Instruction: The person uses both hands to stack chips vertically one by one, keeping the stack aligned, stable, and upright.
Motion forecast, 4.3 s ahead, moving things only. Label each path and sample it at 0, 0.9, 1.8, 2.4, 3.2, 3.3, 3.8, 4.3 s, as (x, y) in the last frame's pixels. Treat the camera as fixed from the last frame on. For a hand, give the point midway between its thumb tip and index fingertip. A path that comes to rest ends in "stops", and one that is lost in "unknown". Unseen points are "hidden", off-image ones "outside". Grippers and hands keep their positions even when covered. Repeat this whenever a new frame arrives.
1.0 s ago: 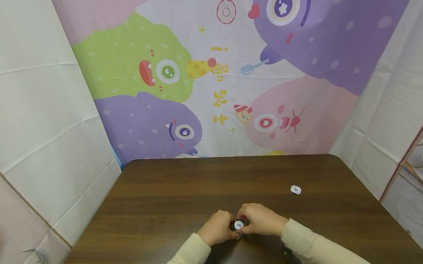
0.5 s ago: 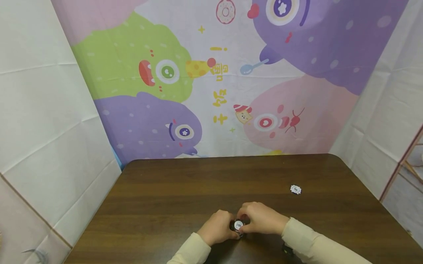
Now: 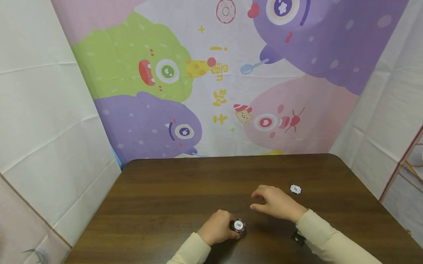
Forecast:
white poker chip: (295, 189) (295, 189) (295, 188) (294, 189) (284, 187) (282, 187) (264, 190) (248, 203)
right hand: (248, 199) (285, 182) (290, 191) (290, 189) (279, 188) (276, 186) (260, 188) (244, 201)

